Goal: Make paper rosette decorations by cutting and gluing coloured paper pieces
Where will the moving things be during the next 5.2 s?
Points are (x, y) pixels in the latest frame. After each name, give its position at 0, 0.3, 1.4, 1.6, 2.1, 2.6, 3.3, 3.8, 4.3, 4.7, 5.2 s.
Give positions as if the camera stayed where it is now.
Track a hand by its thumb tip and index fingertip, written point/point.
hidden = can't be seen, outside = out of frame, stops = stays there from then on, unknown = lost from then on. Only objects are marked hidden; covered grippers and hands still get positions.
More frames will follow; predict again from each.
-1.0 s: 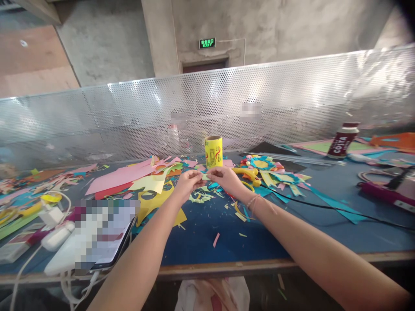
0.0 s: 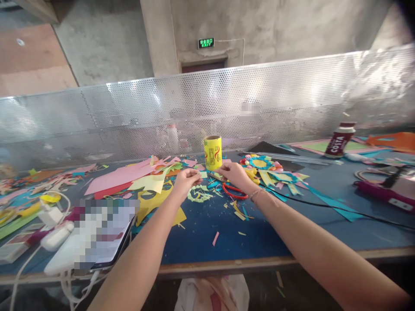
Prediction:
small light green paper piece: (203, 175) (204, 175) (205, 175) (208, 178) (208, 179) (191, 174) (177, 183) (202, 174) (205, 178) stops
left hand: (203, 174)/(198, 174) (202, 174)/(199, 174) (204, 174)/(200, 174) (208, 178)/(204, 177) (208, 178)/(203, 177) (191, 175)/(188, 174) (174, 182)/(176, 182) (201, 174)/(197, 173) (205, 175)/(202, 176) (207, 176)/(203, 176) (208, 177)/(203, 177)
right hand: (215, 170)/(221, 175) (212, 176)/(218, 181) (216, 174)/(212, 172) (216, 174)/(211, 172) (215, 173)/(211, 170) (215, 170)/(212, 169) (214, 171)/(211, 174) (208, 175)/(206, 174) (206, 176)/(208, 179) stops

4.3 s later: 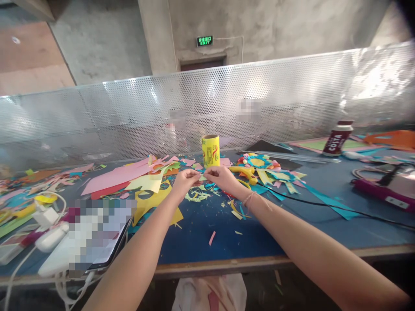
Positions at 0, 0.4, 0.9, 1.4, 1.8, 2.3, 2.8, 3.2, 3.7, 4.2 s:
small light green paper piece: (202, 178) (202, 178) (202, 177) (202, 178) (204, 176) (199, 176) (186, 168) (182, 163) (186, 167) (187, 168)
red-handled scissors: hidden hidden hidden hidden hidden (226, 186) (226, 179) (210, 177) stops
left hand: (203, 174)/(200, 176) (204, 175)/(200, 176) (205, 177)/(200, 176) (203, 174)/(200, 177) (205, 178)/(201, 178) (200, 176)/(198, 176) (188, 168)/(185, 168) (183, 163)/(180, 164) (190, 166)/(188, 167) (191, 166)/(189, 167)
right hand: (204, 176)/(205, 178) (203, 176)/(205, 179) (203, 175)/(204, 179) (203, 176)/(204, 179) (205, 173)/(205, 172) (225, 182)/(227, 177) (223, 177)/(231, 179) (203, 179)/(212, 177) stops

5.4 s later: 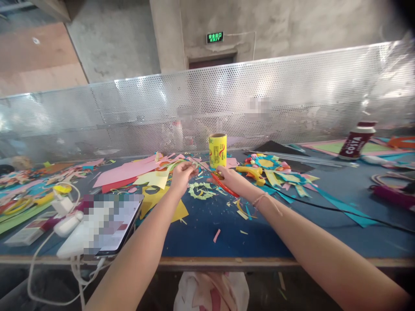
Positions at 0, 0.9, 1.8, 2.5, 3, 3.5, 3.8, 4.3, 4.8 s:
small light green paper piece: (194, 166) (204, 170) (211, 173) (209, 171) stops
red-handled scissors: (214, 176) (220, 191) stops
left hand: (196, 164)/(193, 164) (205, 171)/(201, 170) (211, 172)/(210, 174) (208, 173)/(207, 171) (207, 173)/(206, 170) (208, 173)/(207, 173) (207, 171)/(207, 171) stops
right hand: (208, 178)/(216, 177) (213, 175)/(212, 175) (207, 177)/(213, 181) (211, 173)/(213, 173) (212, 172)/(211, 170) (214, 170)/(212, 169) (215, 171)/(208, 171) (216, 171)/(209, 171) (216, 170)/(211, 169)

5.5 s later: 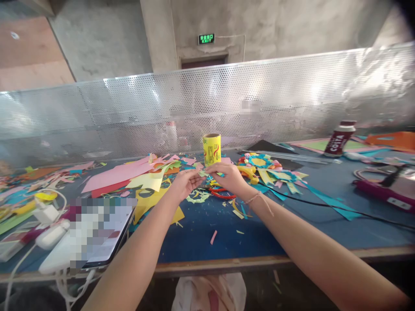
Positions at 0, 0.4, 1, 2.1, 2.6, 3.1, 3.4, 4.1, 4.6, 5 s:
left hand: (199, 169)/(201, 171) (200, 169)/(199, 169) (204, 170)/(203, 170) (204, 171)/(201, 170) (205, 171)/(202, 173) (208, 172)/(204, 174) (203, 171)/(200, 173) (203, 174)/(200, 168) (201, 173)/(200, 168) (199, 172)/(200, 167)

